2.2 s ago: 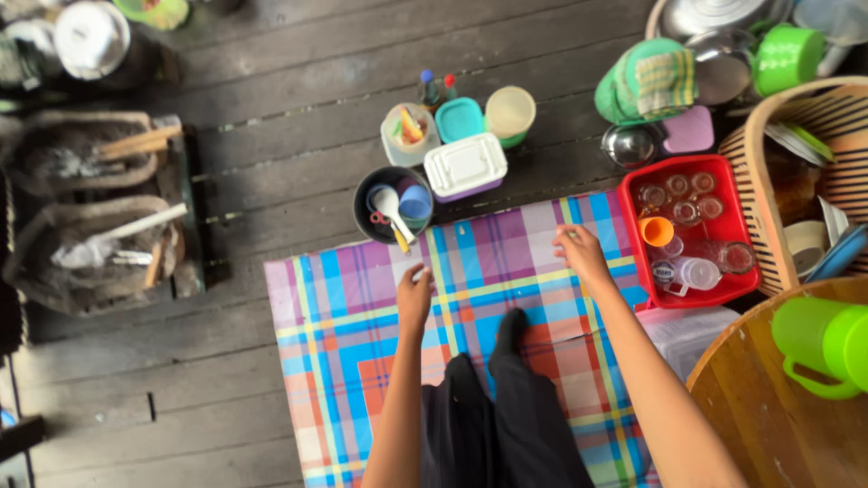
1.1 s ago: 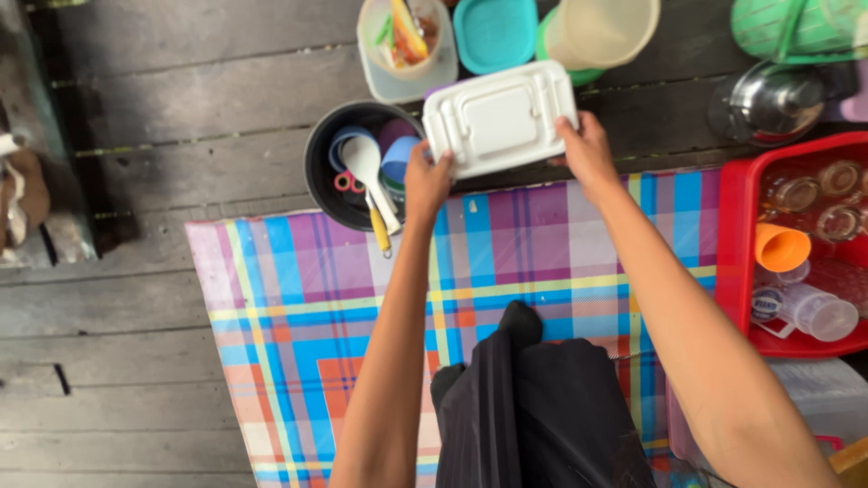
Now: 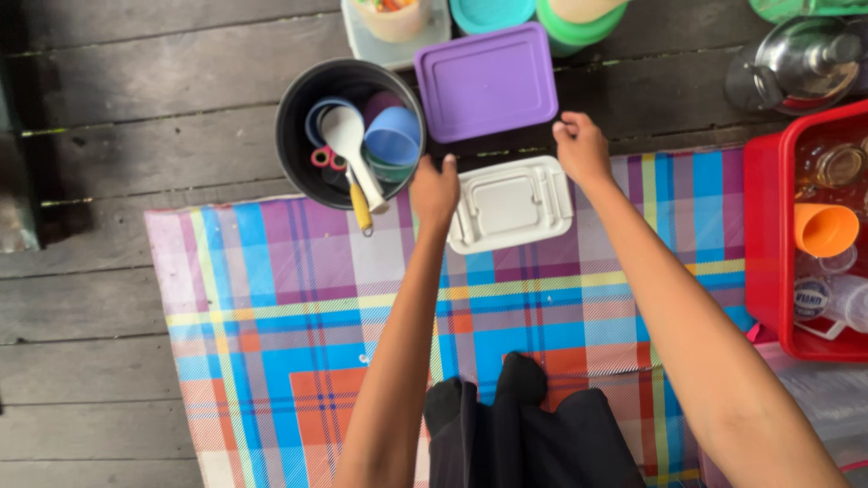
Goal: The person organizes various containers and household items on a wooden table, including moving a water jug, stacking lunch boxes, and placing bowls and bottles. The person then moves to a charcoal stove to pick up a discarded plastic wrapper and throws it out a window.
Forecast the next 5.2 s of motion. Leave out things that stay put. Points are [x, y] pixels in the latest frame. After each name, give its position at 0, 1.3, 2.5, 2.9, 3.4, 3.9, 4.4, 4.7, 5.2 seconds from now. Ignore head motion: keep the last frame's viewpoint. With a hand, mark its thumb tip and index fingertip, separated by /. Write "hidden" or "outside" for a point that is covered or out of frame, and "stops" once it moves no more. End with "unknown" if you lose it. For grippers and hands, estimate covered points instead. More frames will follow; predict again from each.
purple rectangular container: [486, 83] outside outside outside outside outside stops
left hand: [450, 154]/[426, 152] outside outside outside outside outside outside/[662, 457] [491, 452]/[472, 411] [410, 331]/[396, 312]
right hand: [557, 124]/[565, 115] outside outside outside outside outside outside outside [605, 309]/[607, 305]

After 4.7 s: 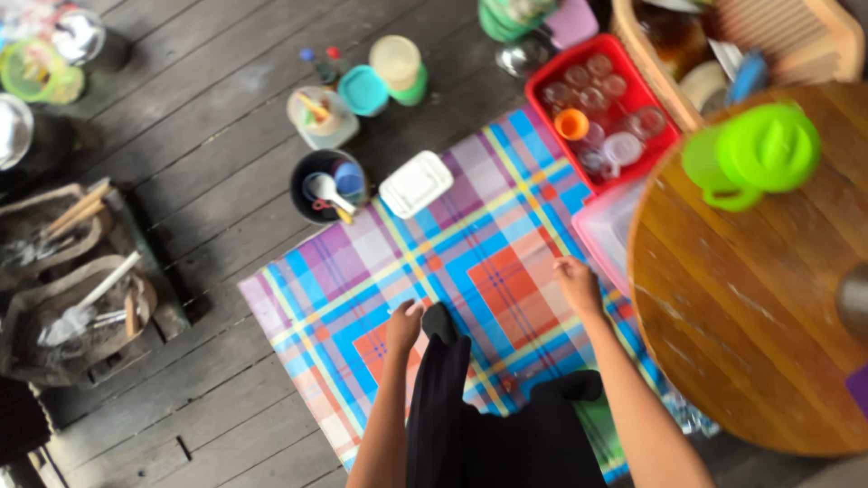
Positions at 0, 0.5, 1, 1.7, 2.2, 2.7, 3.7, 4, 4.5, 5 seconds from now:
white lunch box: [415, 184] [415, 184] [420, 212] [442, 156] [603, 202] [822, 389] outside stops
left hand: [422, 303]/[412, 296] [378, 285]/[371, 283] [389, 231]/[381, 231] [394, 169]/[390, 159] [554, 208]/[556, 190] [803, 362]/[804, 347] outside outside [594, 280]/[577, 262] [415, 260]/[403, 249]
right hand: [557, 263]/[557, 260] [464, 223]/[468, 222] [439, 192]/[443, 185] [478, 162]/[481, 149] [663, 245]/[669, 231] outside outside outside [722, 356]/[722, 349] [524, 249]/[523, 240]

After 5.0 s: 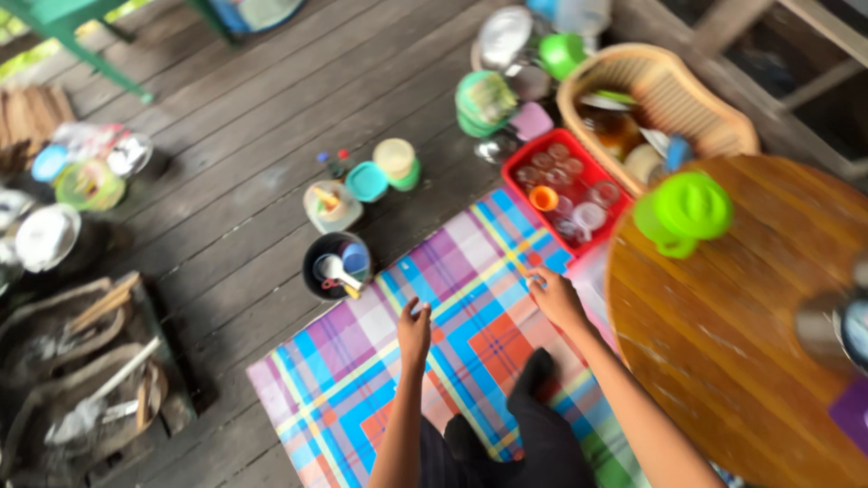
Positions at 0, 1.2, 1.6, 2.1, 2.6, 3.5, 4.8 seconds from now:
round cream-lidded container: [393, 157] [393, 157] [378, 167] [361, 189] [366, 178] [579, 189] [804, 312]
round green container: [404, 176] [404, 176] [404, 176] [404, 181] [418, 155] [674, 204] outside
left hand: [427, 304]/[415, 297] [388, 190]/[383, 197] [373, 183]/[369, 186] [356, 203]/[353, 207] [358, 193]/[354, 197] [557, 189]/[550, 187] [797, 296]/[784, 291]
right hand: [531, 283]/[529, 276] [432, 172]/[432, 179] [428, 181]/[428, 188] [416, 191]/[420, 194] [436, 171]/[436, 173] [669, 254]/[665, 257] outside/[857, 354]

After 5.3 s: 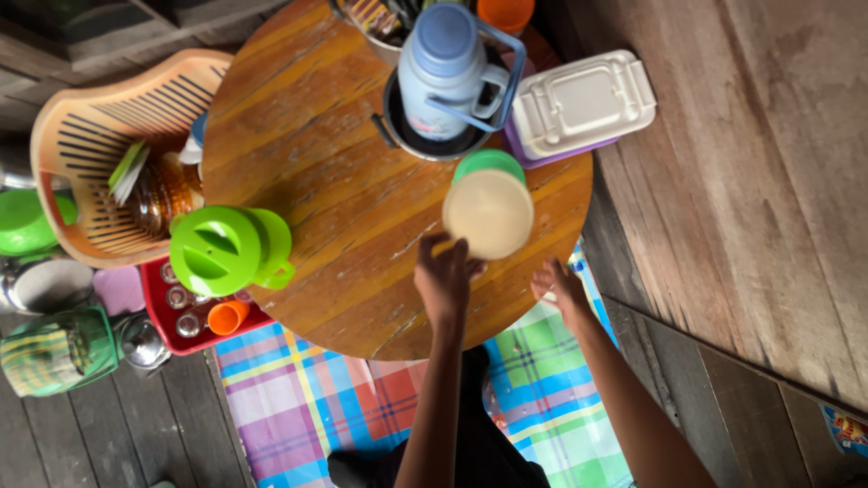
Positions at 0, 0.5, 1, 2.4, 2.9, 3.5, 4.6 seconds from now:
round cream-lidded container: [488, 214] [504, 176] [533, 180] stops
square teal-lidded container: outside outside outside outside outside outside [465, 420]
left hand: [462, 241]/[450, 235] [484, 198]/[472, 196] [429, 315]/[413, 309] outside outside outside outside
right hand: [554, 260]/[545, 264] [557, 307]/[547, 311] [513, 293]/[511, 292] outside outside outside [489, 415]/[500, 403]

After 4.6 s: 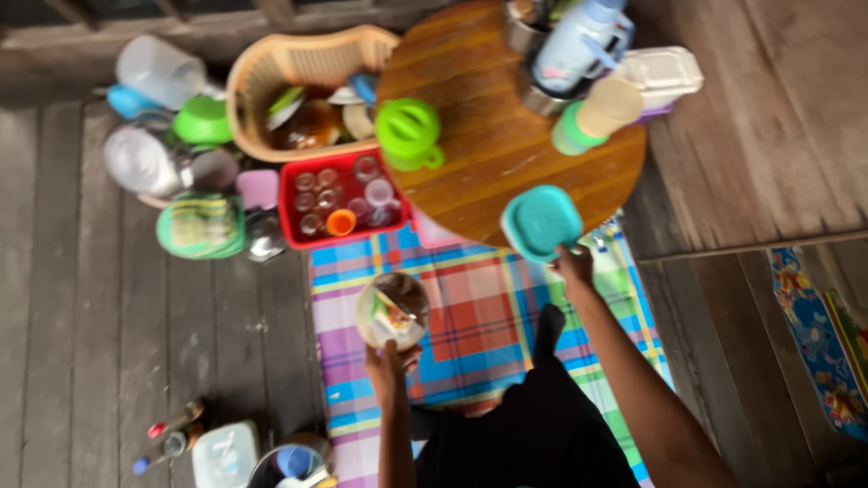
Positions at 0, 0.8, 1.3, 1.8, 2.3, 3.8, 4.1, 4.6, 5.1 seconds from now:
square teal-lidded container: [542, 224] [611, 144] [607, 131] [640, 180] stops
clear round tub of sachets: [393, 310] [550, 228] [567, 193] [576, 175] [598, 204] stops
blue-capped sauce bottle: [165, 450] [165, 450] [165, 450] [165, 450] [165, 450] [165, 450] [165, 450] [165, 450] [167, 487]
red-capped sauce bottle: [176, 420] [176, 420] [176, 420] [176, 420] [176, 420] [176, 420] [176, 420] [176, 420] [154, 448]
left hand: [390, 341]/[381, 328] [567, 220]/[551, 214] [579, 188]/[562, 183] [581, 174]/[560, 166] [577, 172]/[550, 170] outside outside outside outside
right hand: [556, 241]/[564, 239] [624, 159]/[622, 163] [624, 143]/[632, 146] [609, 171]/[608, 161] [619, 162]/[619, 158] [226, 478]/[220, 468] [185, 486]/[172, 473] [170, 475]/[150, 462] [131, 479]/[121, 468]

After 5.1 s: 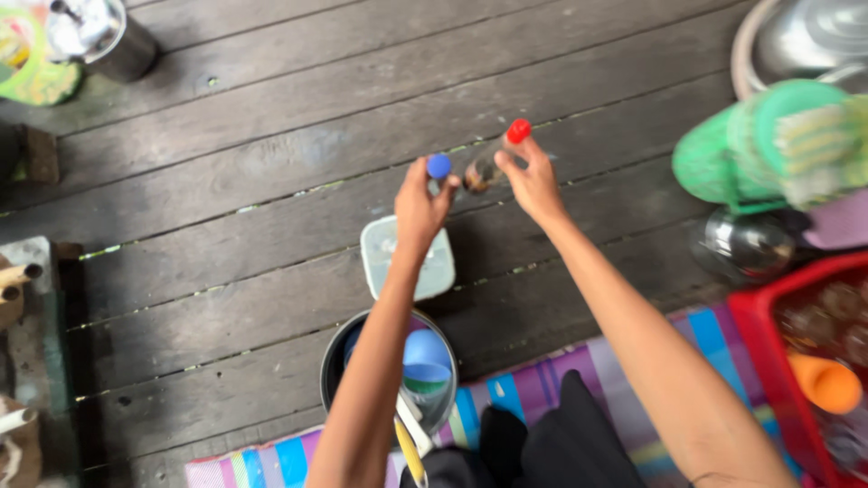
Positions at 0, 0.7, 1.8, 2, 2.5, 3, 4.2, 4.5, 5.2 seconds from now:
blue-capped sauce bottle: [437, 179] [792, 197] outside outside outside outside outside hidden hidden
red-capped sauce bottle: [496, 157] outside hidden hidden outside outside outside hidden hidden

